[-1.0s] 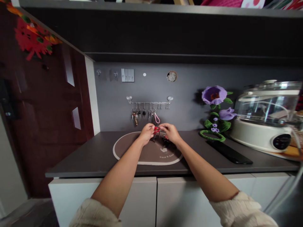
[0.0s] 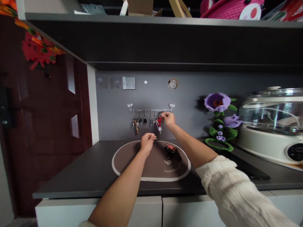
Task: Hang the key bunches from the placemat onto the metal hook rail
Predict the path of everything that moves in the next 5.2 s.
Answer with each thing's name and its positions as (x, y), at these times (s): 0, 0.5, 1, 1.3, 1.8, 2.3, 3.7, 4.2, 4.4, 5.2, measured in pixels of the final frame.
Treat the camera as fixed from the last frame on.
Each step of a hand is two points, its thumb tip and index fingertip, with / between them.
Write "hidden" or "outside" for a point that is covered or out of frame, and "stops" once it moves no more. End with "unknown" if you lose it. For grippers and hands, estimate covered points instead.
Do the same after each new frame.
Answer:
dark key bunch with black fobs: (171, 151) (171, 151) (171, 151) (171, 151) (171, 151) (170, 153) (160, 145) (160, 145) (160, 145) (165, 143)
left hand: (154, 134)/(155, 135) (154, 133)/(155, 135) (156, 135)/(157, 136) (161, 140)/(160, 140) (167, 152)/(168, 150) (168, 152)/(170, 151) (160, 137)/(159, 136) (160, 138)/(160, 137) (160, 137)/(160, 136) (163, 135)/(161, 134)
right hand: (162, 115)/(161, 115) (162, 115)/(161, 115) (162, 118)/(162, 118) (163, 120)/(163, 121) (167, 136)/(167, 136) (169, 142)/(169, 142) (165, 141)/(163, 140) (164, 144)/(163, 140) (163, 146)/(163, 141) (166, 136)/(165, 136)

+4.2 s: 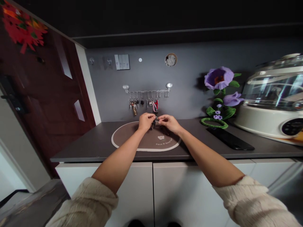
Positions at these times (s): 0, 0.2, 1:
right hand: (159, 123)/(158, 119) (158, 124)/(158, 120) (161, 115)/(160, 115)

